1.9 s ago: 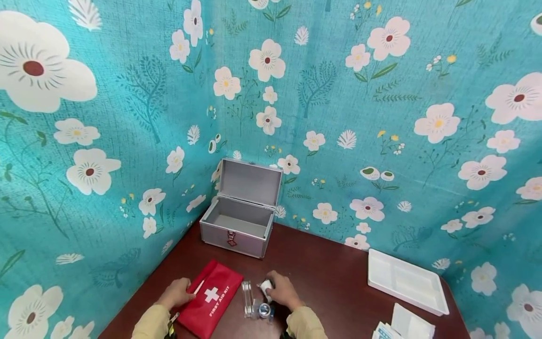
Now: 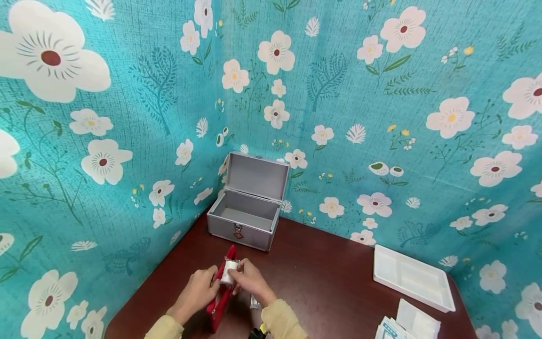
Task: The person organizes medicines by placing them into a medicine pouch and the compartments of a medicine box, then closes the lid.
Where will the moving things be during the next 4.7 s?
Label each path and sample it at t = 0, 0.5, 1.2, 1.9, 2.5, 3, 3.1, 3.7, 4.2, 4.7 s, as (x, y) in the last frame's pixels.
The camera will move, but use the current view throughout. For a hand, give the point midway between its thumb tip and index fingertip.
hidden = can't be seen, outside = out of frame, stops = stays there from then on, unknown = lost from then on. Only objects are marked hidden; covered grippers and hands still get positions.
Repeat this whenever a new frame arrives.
red first aid pouch: (222, 295) (221, 293) (219, 288) (220, 287) (221, 283) (224, 284) (225, 285) (222, 289) (221, 290) (223, 282)
white bandage roll: (229, 272) (230, 275) (222, 280) (224, 277) (223, 275) (227, 274) (229, 274) hidden hidden (225, 273)
wrapped blue tape roll: (271, 302) (271, 302) (271, 302) (271, 300) (271, 299) (270, 286) (267, 282) (228, 275) (226, 277) hidden
right hand: (235, 272) (234, 272) (232, 284) (235, 272) (274, 302) (273, 292) (268, 285) (228, 276) (226, 281) (247, 274)

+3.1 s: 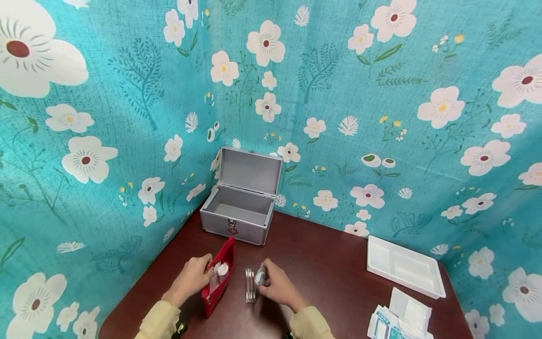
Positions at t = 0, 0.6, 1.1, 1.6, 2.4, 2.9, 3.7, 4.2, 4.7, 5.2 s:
wrapped blue tape roll: (262, 277) (222, 271) (220, 273) hidden hidden hidden hidden hidden hidden hidden
packet of cotton swabs: (250, 285) (250, 285) (250, 285) (250, 285) (251, 285) (248, 285) (222, 269) (221, 271) (220, 273) hidden
right hand: (263, 280) (222, 272) (219, 277) (242, 270) (256, 289) (256, 278) (228, 262) (225, 273) (227, 272) (233, 285)

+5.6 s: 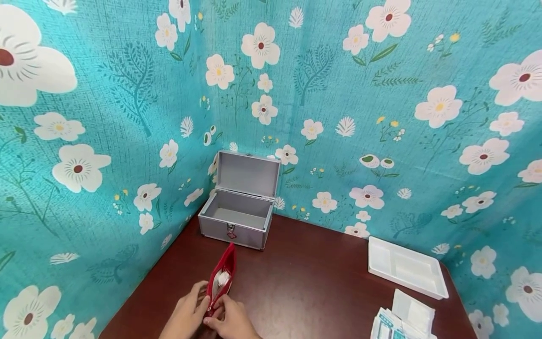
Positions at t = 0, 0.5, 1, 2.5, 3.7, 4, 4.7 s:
red first aid pouch: (222, 280) (227, 278) (224, 277) (218, 282) (232, 259) (234, 239) (239, 208)
left hand: (213, 291) (215, 296) (215, 299) (200, 295) (210, 260) (212, 244) (223, 199)
right hand: (213, 317) (215, 317) (213, 311) (242, 259) (261, 248) (265, 236) (266, 208)

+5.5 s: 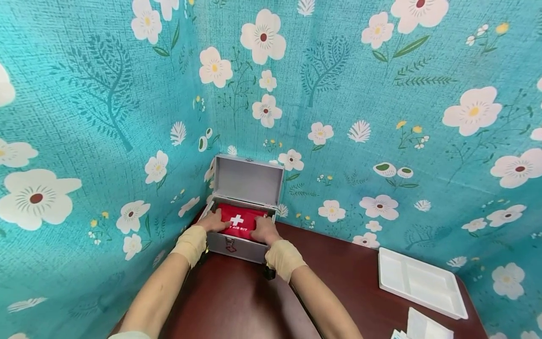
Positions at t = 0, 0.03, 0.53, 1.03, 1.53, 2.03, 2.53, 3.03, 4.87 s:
red first aid pouch: (240, 223) (240, 222) (237, 226) (247, 232) stops
white compartment tray: (421, 283) (421, 283) (421, 283) (421, 283) (421, 283) (421, 283) (419, 277) (403, 272) (313, 313)
left hand: (228, 216) (228, 216) (230, 221) (266, 215) (358, 265) (384, 268) (392, 276) (375, 275) (276, 313)
right hand: (257, 229) (257, 230) (255, 232) (292, 226) (386, 245) (471, 284) (472, 301) (453, 295) (441, 321)

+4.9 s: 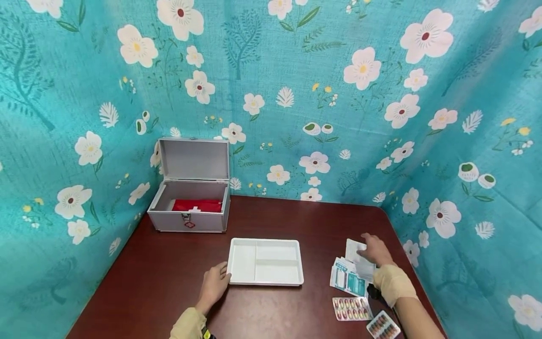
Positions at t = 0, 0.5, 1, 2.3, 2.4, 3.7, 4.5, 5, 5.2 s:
white gauze pad packet: (358, 253) (356, 254) (353, 238) (272, 224) (265, 228) (244, 261) (242, 257) stops
right hand: (364, 246) (363, 255) (362, 231) (278, 219) (273, 224) (254, 262) (236, 268) (239, 264) (245, 258)

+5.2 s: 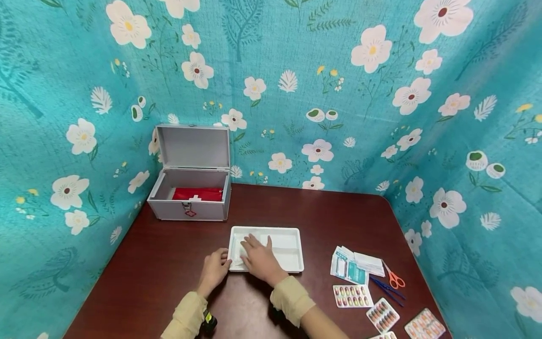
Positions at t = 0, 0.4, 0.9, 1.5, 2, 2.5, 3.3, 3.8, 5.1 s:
flat white printed packet: (369, 265) (369, 265) (366, 263) (363, 261) (364, 248) (326, 235) (243, 248) stops
teal and white sachets: (349, 266) (349, 266) (349, 266) (344, 254) stops
right hand: (248, 248) (322, 236) (358, 254) (360, 250) (366, 232) (332, 219) (246, 229) (243, 243) (351, 251)

